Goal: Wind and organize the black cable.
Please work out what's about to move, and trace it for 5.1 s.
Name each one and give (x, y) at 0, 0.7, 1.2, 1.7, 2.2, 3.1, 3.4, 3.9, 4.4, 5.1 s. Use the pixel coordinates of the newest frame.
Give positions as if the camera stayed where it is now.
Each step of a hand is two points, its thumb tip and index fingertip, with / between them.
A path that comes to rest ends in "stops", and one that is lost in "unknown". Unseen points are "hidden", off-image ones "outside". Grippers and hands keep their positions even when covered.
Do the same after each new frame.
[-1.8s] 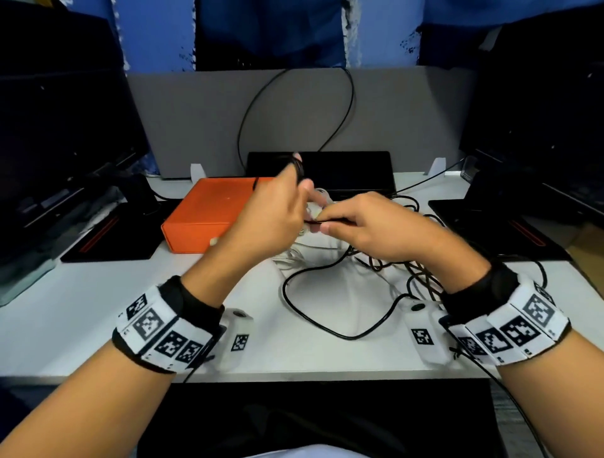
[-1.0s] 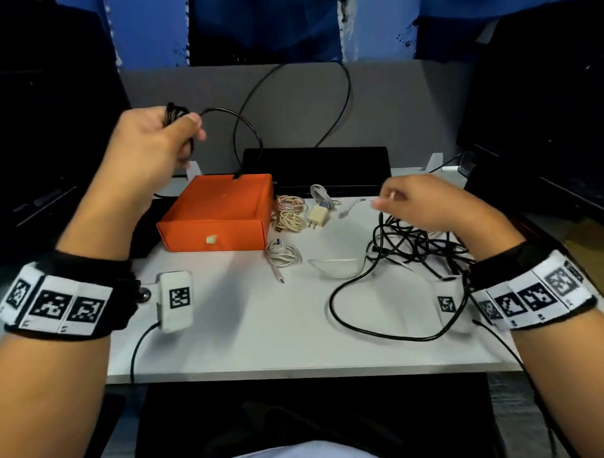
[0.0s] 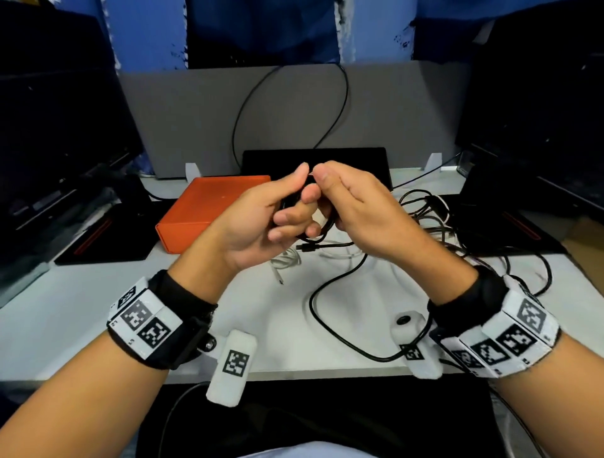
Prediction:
black cable: (310, 196) (317, 186) (314, 184) (303, 181) (315, 174) (322, 191) (318, 191) (316, 187) (321, 193) (310, 185)
left hand: (310, 171)/(310, 200) (301, 171)/(309, 189) (297, 152)/(304, 175) (288, 152)/(295, 173) (294, 155)/(304, 178) (309, 187)/(299, 194) (319, 173)/(302, 175) (306, 174)/(287, 155) (312, 186)/(313, 199) (291, 165)/(289, 191)
right hand: (317, 167)/(309, 198) (329, 155)/(327, 189) (336, 151)/(320, 179) (330, 159)/(309, 198) (340, 149)/(334, 179) (334, 164)/(339, 196) (334, 157)/(335, 192) (333, 153)/(337, 189) (334, 147)/(339, 184) (339, 186)/(331, 196)

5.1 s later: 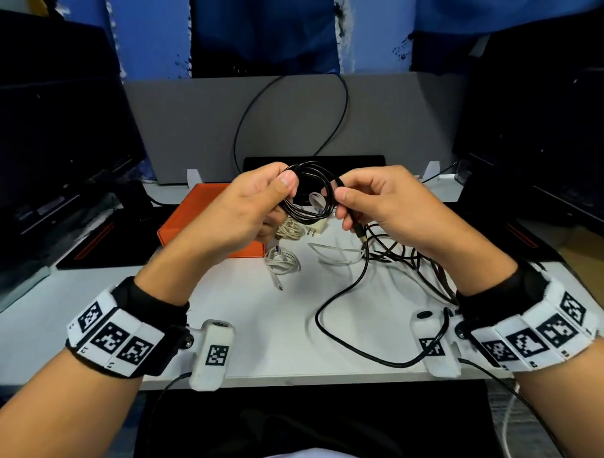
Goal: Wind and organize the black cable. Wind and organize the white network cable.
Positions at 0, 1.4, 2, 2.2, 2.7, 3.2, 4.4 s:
black cable: (311, 193) (310, 190) (318, 199) (320, 205) (300, 199) (315, 238) hidden
white network cable: (336, 255) (336, 255) (336, 255) (336, 255) (343, 261) (351, 276) (387, 244)
left hand: (292, 174)/(289, 198) (297, 174)/(294, 197) (301, 200)/(296, 215) (308, 209)/(288, 225) (292, 196)/(284, 198) (310, 235)/(297, 235) (362, 265)/(362, 268)
right hand: (338, 194)/(331, 204) (335, 211)/(324, 164) (337, 196)/(343, 209) (337, 200)/(341, 212) (332, 272)/(335, 272) (373, 280)/(371, 286) (407, 263)/(404, 251)

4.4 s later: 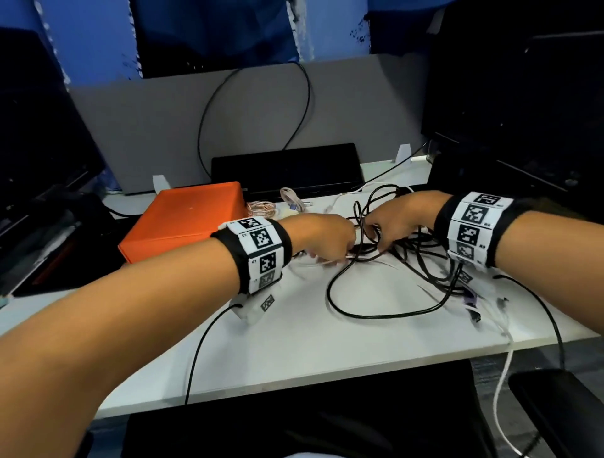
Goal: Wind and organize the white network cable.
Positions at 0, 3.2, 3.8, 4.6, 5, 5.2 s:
white network cable: (358, 234) hidden (261, 59) (237, 99) (380, 85) (352, 104)

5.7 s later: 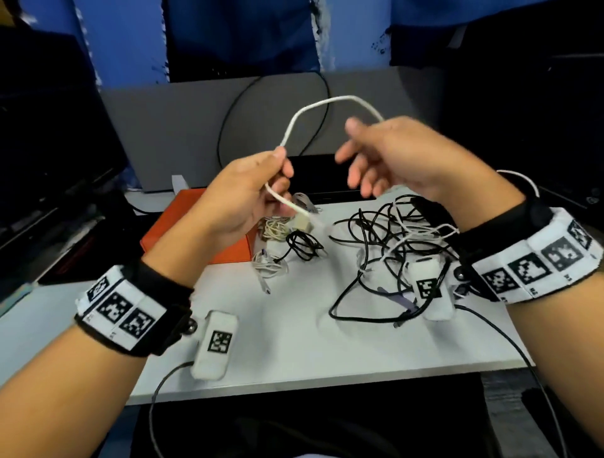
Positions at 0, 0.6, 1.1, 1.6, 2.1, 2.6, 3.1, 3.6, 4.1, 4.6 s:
white network cable: (340, 99) (301, 185) (300, 254) (293, 207) (300, 203) (288, 207) (249, 178) (292, 209) (288, 180) (250, 163)
left hand: (283, 155)/(290, 180) (255, 175)/(255, 198) (278, 179)/(297, 171) (288, 203)/(311, 229) (299, 199)/(309, 224) (283, 180)/(324, 191) (252, 158)/(255, 134) (282, 202)/(310, 235) (260, 170)/(278, 183) (255, 155)/(265, 132)
right hand: (351, 119)/(342, 157) (328, 181)/(329, 191) (292, 262)/(308, 270) (298, 186)/(309, 217) (298, 173)/(309, 221) (313, 167)/(305, 191) (281, 273)/(299, 284) (309, 204)/(337, 217) (329, 179)/(340, 197) (258, 286)/(280, 285)

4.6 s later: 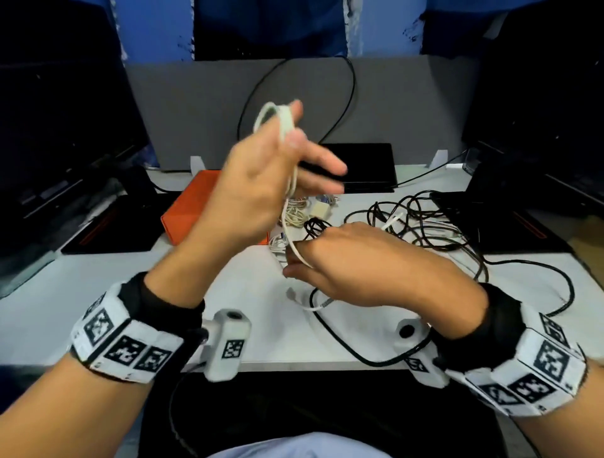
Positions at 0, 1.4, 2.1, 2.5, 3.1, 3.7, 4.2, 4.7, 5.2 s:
white network cable: (284, 142) (316, 181) (265, 141) (304, 147) (299, 184) (233, 125) (313, 181) (317, 189) (330, 211)
left hand: (291, 133)/(300, 111) (323, 162)/(323, 199) (233, 99)/(288, 92) (344, 176)/(342, 159) (294, 151)/(289, 205) (213, 99)/(207, 135) (306, 145)/(290, 179) (305, 140)/(302, 180) (311, 157)/(329, 202)
right hand: (283, 266)/(304, 267) (333, 158)/(343, 184) (316, 200)/(305, 209) (313, 250)/(320, 262) (435, 112)/(426, 122) (445, 141)/(447, 153) (370, 111)/(371, 152) (327, 142)/(319, 169) (325, 160)/(337, 179)

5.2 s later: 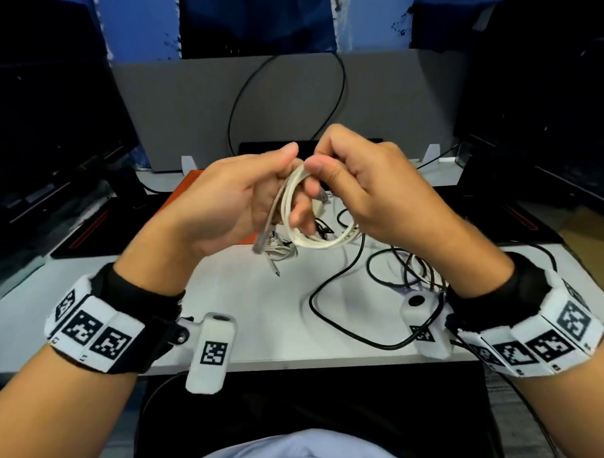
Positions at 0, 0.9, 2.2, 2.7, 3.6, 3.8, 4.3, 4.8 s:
white network cable: (316, 208) (235, 103) (312, 188) (317, 190) (329, 183) (321, 170) (318, 172) (339, 170)
left hand: (295, 154)/(314, 199) (185, 68)/(238, 60) (291, 156)/(296, 175) (294, 161)/(318, 192) (301, 142)/(305, 180) (283, 133)/(290, 169) (286, 132)/(299, 170) (282, 192)/(294, 201)
right hand: (310, 157)/(323, 175) (316, 180)/(291, 163) (314, 143)/(325, 179) (313, 139)/(329, 173) (327, 117)/(336, 137) (344, 110)/(316, 133) (344, 118)/(316, 131) (352, 119)/(338, 142)

